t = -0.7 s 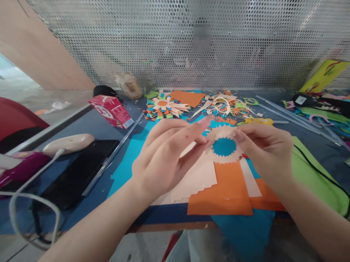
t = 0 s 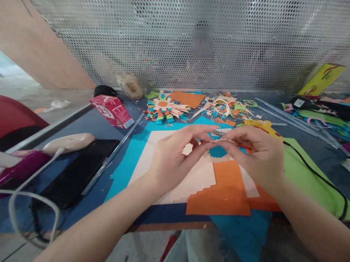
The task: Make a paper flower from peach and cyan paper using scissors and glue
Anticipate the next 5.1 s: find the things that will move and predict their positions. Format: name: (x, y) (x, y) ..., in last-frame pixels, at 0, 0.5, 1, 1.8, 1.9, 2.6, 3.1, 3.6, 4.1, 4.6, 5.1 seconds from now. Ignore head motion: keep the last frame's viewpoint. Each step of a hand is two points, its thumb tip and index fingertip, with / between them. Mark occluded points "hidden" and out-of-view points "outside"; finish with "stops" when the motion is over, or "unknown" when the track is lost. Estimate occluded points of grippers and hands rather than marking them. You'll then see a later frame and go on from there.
peach and cyan serrated paper flower: (218, 151) (210, 154) (216, 155) (212, 139) (213, 139) (214, 155) (215, 154) (221, 134) (222, 143) (222, 143) (224, 153)
left hand: (209, 143)/(214, 128) (207, 142)/(213, 126) (204, 153)/(220, 141) (210, 155)/(228, 159) (212, 157)/(224, 157) (209, 151)/(231, 138) (214, 149)/(223, 119) (214, 141)/(205, 117) (209, 144)/(216, 130) (210, 157)/(238, 156) (209, 151)/(227, 139)
right hand: (221, 142)/(222, 143) (217, 145)/(216, 152) (222, 150)/(213, 150) (221, 149)/(215, 157) (220, 149)/(216, 158) (223, 140)/(218, 148) (224, 141)/(219, 148) (235, 130)/(234, 126) (220, 144)/(220, 144) (219, 144)/(215, 152) (216, 153)/(215, 160)

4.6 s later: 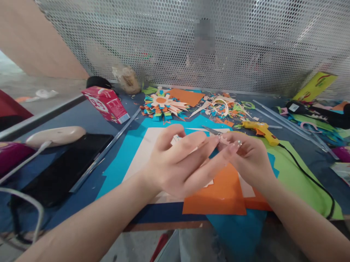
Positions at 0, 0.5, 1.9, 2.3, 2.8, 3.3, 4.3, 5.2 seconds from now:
peach and cyan serrated paper flower: (223, 143) (225, 153) (226, 156) (228, 151) (229, 153) (229, 146) (228, 146) (225, 147)
left hand: (211, 156)/(240, 157) (209, 150)/(230, 139) (214, 150)/(222, 124) (214, 146)/(215, 110) (219, 150)/(219, 115) (217, 147)/(216, 117) (217, 149)/(216, 120) (213, 147)/(211, 123)
right hand: (219, 144)/(215, 152) (215, 153)/(215, 160) (225, 149)/(231, 149) (228, 143)/(232, 144) (226, 142)/(231, 145) (224, 140)/(234, 135) (219, 142)/(228, 143) (219, 143)/(228, 143)

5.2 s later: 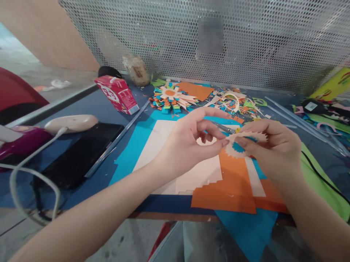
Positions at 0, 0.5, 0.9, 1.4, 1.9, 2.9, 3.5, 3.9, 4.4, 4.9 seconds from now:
peach and cyan serrated paper flower: (241, 143) (243, 134) (240, 131) (234, 134) (235, 139) (235, 139) (237, 140) (237, 140) stops
left hand: (229, 143)/(227, 117) (231, 136)/(223, 115) (230, 143)/(233, 111) (231, 146)/(233, 117) (232, 141)/(230, 117) (234, 143)/(232, 118) (235, 144)/(234, 123) (235, 144)/(233, 126) (233, 144)/(232, 124) (236, 143)/(232, 123)
right hand: (234, 139)/(245, 140) (238, 141)/(248, 145) (234, 143)/(237, 148) (239, 144)/(235, 152) (241, 141)/(241, 155) (242, 144)/(247, 157) (244, 145)/(249, 160) (245, 144)/(250, 160) (245, 143)/(249, 159) (234, 142)/(240, 154)

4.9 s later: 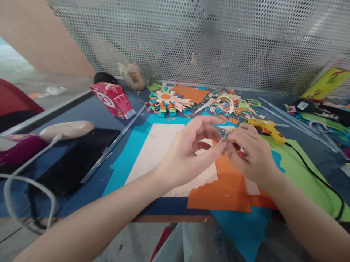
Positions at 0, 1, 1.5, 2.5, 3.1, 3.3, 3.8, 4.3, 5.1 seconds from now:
peach and cyan serrated paper flower: (226, 138) (222, 134) (225, 134) (224, 136) (230, 135) (222, 136) (219, 133) (218, 140) (208, 130)
left hand: (226, 144)/(222, 124) (222, 140)/(223, 114) (219, 149)/(231, 132) (222, 144)/(227, 127) (217, 136)/(222, 112) (218, 132)/(213, 108) (211, 129)/(207, 109) (211, 133)/(223, 117) (201, 120)/(193, 93)
right hand: (226, 142)/(232, 154) (228, 141)/(231, 152) (226, 145)/(228, 151) (228, 148)/(227, 155) (239, 136)/(241, 131) (228, 133)/(231, 130) (224, 133)/(229, 130) (217, 133)/(218, 139) (214, 125)/(214, 133)

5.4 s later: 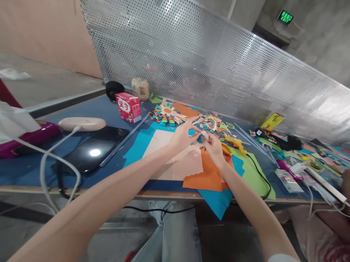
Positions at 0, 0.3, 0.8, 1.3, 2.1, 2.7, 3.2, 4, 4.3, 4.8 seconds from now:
peach and cyan serrated paper flower: (203, 136) (204, 137) (204, 138) (203, 140) (212, 131) (210, 139) (217, 140) (211, 136) (209, 135) (209, 140)
left hand: (199, 133)/(200, 118) (200, 136)/(203, 120) (199, 136)/(200, 119) (190, 124)/(189, 114) (204, 135)/(205, 127) (205, 139)/(210, 135) (208, 141)/(213, 134) (209, 141)/(209, 127) (209, 143)/(205, 123) (212, 144)/(203, 117)
right hand: (202, 138)/(203, 141) (202, 141)/(205, 144) (201, 138)/(205, 144) (204, 139)/(206, 143) (216, 134)/(214, 133) (206, 142)/(208, 137) (212, 144)/(214, 141) (213, 145)/(211, 138) (213, 146)/(209, 139) (214, 144)/(209, 143)

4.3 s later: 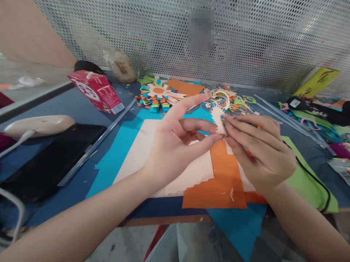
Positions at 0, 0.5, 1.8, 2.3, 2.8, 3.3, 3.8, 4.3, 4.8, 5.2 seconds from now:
peach and cyan serrated paper flower: (220, 122) (220, 132) (217, 135) (219, 138) (218, 138) (220, 140) (221, 140) (222, 140) (223, 140) (222, 135)
left hand: (222, 136)/(210, 97) (227, 141)/(202, 82) (228, 148)/(205, 65) (231, 151)/(203, 72) (225, 153)/(208, 69) (228, 154)/(217, 66) (225, 153)/(223, 68) (224, 155)/(224, 77) (229, 156)/(225, 76) (225, 145)/(215, 77)
right hand: (229, 140)/(220, 130) (232, 138)/(221, 139) (230, 146)/(226, 147) (232, 144)/(228, 152) (231, 145)/(229, 152) (233, 146)/(232, 156) (229, 149)/(228, 154) (230, 151)/(230, 156) (231, 146)/(230, 153) (235, 144)/(228, 148)

